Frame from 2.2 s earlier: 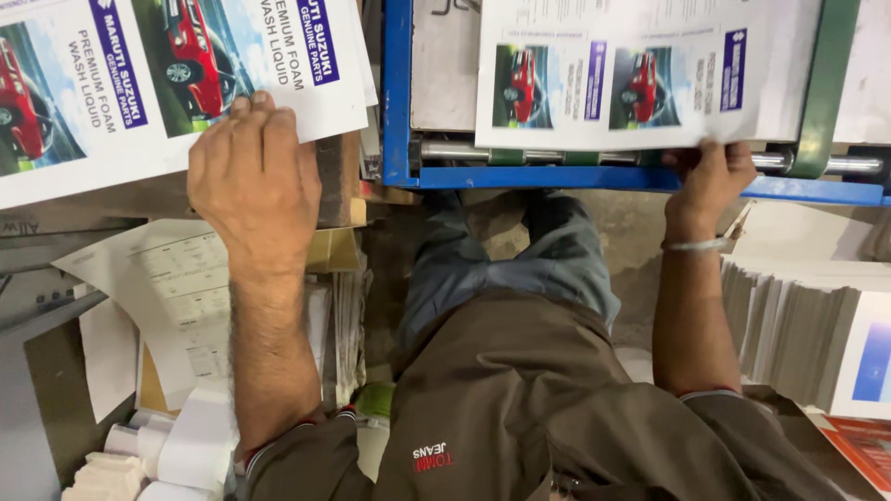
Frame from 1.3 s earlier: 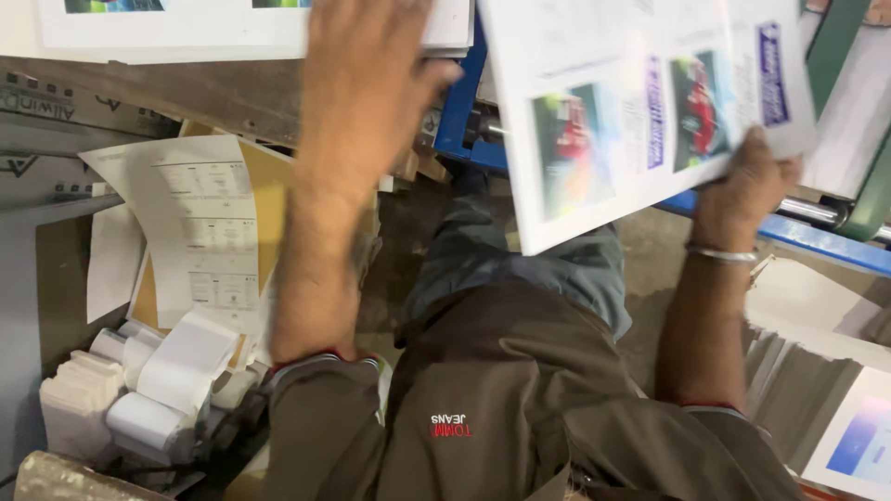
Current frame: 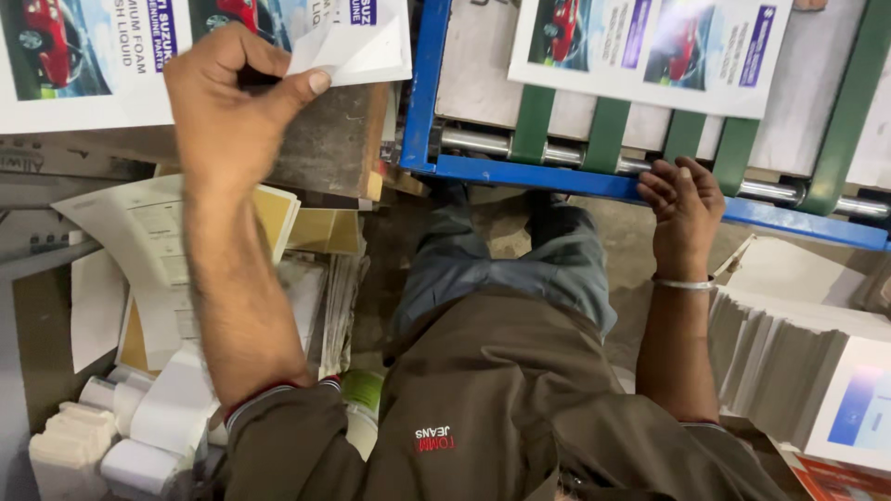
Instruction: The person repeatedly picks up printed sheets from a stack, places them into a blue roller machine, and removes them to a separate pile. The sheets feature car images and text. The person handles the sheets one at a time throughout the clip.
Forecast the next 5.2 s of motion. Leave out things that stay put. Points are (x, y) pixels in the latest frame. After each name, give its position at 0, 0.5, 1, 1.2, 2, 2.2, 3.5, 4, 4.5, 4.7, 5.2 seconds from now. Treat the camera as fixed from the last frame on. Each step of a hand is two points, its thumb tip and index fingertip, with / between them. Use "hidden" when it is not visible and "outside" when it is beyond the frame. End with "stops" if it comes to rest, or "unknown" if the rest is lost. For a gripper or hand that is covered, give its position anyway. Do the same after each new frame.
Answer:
printed sheet with car images: (174, 49) (332, 95) (657, 74) (677, 84) (736, 5) (736, 5) hidden hidden hidden hidden hidden
printed sheet with car images: hidden (47, 89) (47, 89) (207, 22) (319, 44) (435, 83) (652, 72) (712, 3) hidden hidden hidden
printed sheet with car images: hidden hidden hidden hidden outside outside outside (412, 16) (657, 63) (680, 74) (648, 78)
left hand: (312, 71)/(284, 75) (509, 146)/(516, 134) (531, 283)/(518, 239) (344, 114)/(322, 73) (451, 111)/(454, 88) (556, 203)/(570, 152) (351, 61)/(335, 38) (498, 134)/(504, 97) (357, 58)/(349, 37) (321, 7)/(294, 26) (336, 21)/(317, 7)
right hand: (688, 168)/(680, 157) (590, 159)/(569, 116) (750, 157)/(762, 134) (754, 190)/(766, 169) (619, 158)/(607, 118) (597, 141)/(605, 95) (718, 165)/(719, 155) (592, 152)/(585, 109) (743, 152)/(756, 131) (739, 199)/(751, 183) (706, 206)/(718, 189)

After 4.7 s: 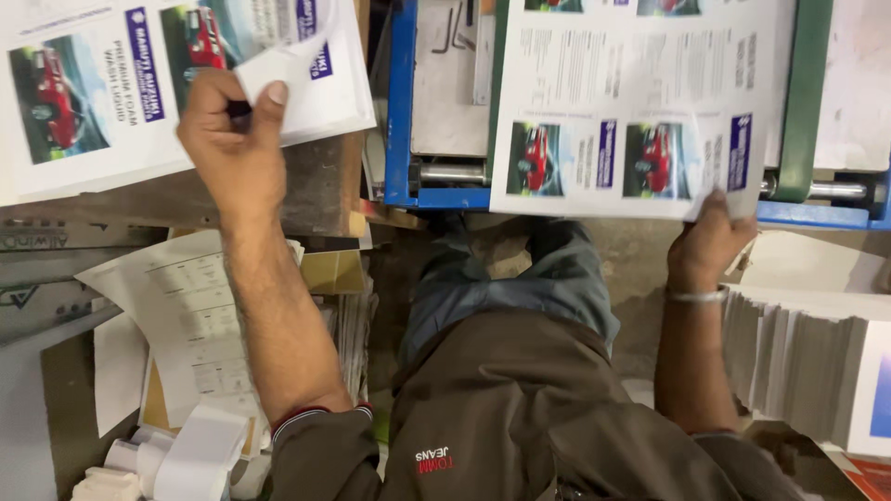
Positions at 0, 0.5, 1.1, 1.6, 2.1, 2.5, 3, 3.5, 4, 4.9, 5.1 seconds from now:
printed sheet with car images: (633, 84) (605, 91) (602, 50) hidden hidden hidden hidden hidden hidden hidden hidden
printed sheet with car images: (167, 77) (173, 61) (215, 111) (575, 85) (613, 116) (613, 104) (607, 68) hidden hidden hidden hidden
printed sheet with car images: hidden hidden (26, 138) (26, 138) (175, 89) (201, 85) (300, 105) (602, 87) (621, 114) (638, 70) (638, 70)
printed sheet with car images: hidden hidden hidden hidden hidden hidden (83, 106) (184, 94) (186, 73) (178, 91) (391, 128)
left hand: (283, 80)/(263, 98) (299, 88)/(281, 79) (357, 105)/(357, 74) (371, 127)/(349, 94) (241, 89)/(226, 102) (336, 107)/(317, 98) (412, 143)/(414, 123) (364, 134)/(344, 97) (266, 91)/(238, 105) (311, 106)/(311, 94) (496, 187)/(500, 154)
right hand: (712, 192)/(721, 175) (683, 202)/(692, 184) (596, 176)/(584, 148) (676, 138)/(691, 119) (692, 234)/(701, 214) (696, 186)/(705, 172) (563, 184)/(552, 150) (683, 139)/(705, 126) (678, 239)/(695, 217) (609, 179)/(595, 160) (555, 178)/(541, 137)

